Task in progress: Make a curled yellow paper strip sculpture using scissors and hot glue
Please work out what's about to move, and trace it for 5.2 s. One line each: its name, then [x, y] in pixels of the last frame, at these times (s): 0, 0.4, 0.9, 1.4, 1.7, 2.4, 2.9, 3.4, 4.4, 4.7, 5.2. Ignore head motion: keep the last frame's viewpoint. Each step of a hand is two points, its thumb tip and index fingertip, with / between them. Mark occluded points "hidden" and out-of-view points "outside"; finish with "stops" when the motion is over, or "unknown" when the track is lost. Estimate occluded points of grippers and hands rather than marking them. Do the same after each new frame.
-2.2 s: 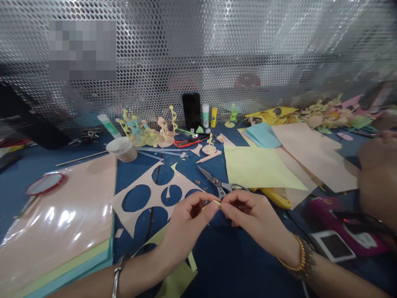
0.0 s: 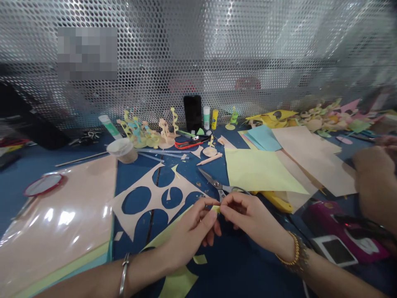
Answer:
left hand: [216, 208]/[220, 208] [216, 206]/[215, 218] [216, 205]/[213, 218] [219, 210]/[217, 217] [217, 209]/[215, 220] [218, 207]/[215, 220] [217, 206]/[217, 218] [217, 208]/[217, 205] [216, 207]/[212, 223] [213, 206]/[214, 221] [214, 208]/[215, 212]

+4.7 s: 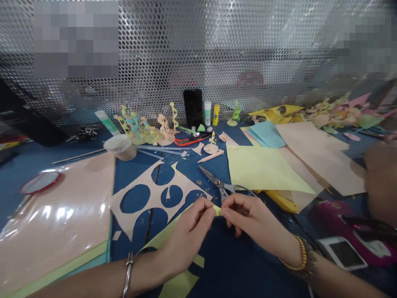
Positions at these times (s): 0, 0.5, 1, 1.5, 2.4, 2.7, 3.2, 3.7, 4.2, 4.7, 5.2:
left hand: [214, 206]/[215, 221] [216, 208]/[216, 211] [219, 212]/[218, 208] [220, 211]/[220, 208] [220, 210]/[219, 217] [220, 209]/[219, 212] [219, 206]/[218, 213] [217, 205]/[214, 212] [218, 205]/[214, 214] [218, 204]/[212, 215] [220, 209]/[216, 209]

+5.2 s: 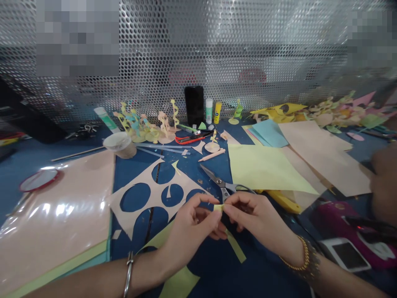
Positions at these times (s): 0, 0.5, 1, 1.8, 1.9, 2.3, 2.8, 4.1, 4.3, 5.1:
left hand: [222, 209]/[218, 209] [221, 210]/[217, 214] [219, 206]/[219, 215] [219, 207]/[219, 214] [220, 209]/[218, 215] [219, 208]/[218, 216] [218, 206]/[219, 214] [218, 207]/[217, 217] [216, 203]/[217, 220] [224, 219]/[220, 217]
right hand: [223, 207]/[222, 214] [222, 207]/[224, 216] [222, 208]/[224, 218] [223, 206]/[226, 216] [223, 206]/[226, 217] [224, 208]/[223, 217] [224, 208]/[226, 219] [225, 207]/[220, 210] [227, 211]/[221, 203] [222, 211]/[219, 210]

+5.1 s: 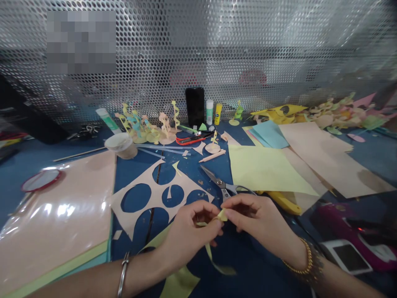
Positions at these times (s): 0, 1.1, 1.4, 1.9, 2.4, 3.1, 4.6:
left hand: [224, 220]/[220, 218] [226, 214]/[225, 222] [222, 210]/[226, 219] [219, 211]/[218, 202] [221, 210]/[221, 212] [222, 215]/[223, 208] [225, 211]/[219, 216]
right hand: [223, 212]/[220, 211] [222, 208]/[226, 218] [224, 206]/[225, 215] [226, 202]/[224, 209] [220, 214]/[222, 218] [221, 209]/[224, 216] [220, 209]/[225, 215]

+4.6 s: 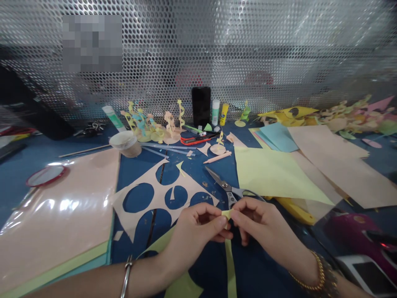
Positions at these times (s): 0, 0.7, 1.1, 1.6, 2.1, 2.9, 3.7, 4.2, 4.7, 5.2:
right hand: [227, 214]/[232, 221] [226, 216]/[229, 225] [227, 213]/[232, 227] [225, 216]/[230, 223] [225, 214]/[229, 225] [224, 221]/[227, 226] [224, 220]/[229, 229] [226, 215]/[230, 226] [225, 218]/[229, 228] [226, 212]/[231, 223]

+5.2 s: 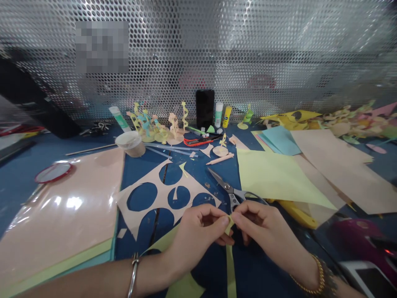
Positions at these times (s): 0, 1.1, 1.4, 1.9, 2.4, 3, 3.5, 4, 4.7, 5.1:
narrow yellow paper strip: [230, 223] [229, 218] [228, 218] [227, 218] [227, 215] [229, 218] stops
left hand: [231, 216]/[231, 225] [228, 213]/[227, 222] [228, 212]/[226, 222] [229, 213]/[227, 222] [225, 211]/[225, 219] [228, 215]/[228, 223] [228, 214]/[227, 222] [230, 213]/[230, 224] [230, 210]/[225, 218] [231, 214]/[226, 210]
right hand: [229, 213]/[233, 224] [234, 205]/[240, 225] [230, 208]/[233, 224] [232, 209]/[236, 225] [235, 211]/[235, 214] [236, 218]/[230, 217] [233, 218]/[227, 217] [231, 216]/[228, 221] [231, 208]/[231, 223] [232, 208]/[231, 220]

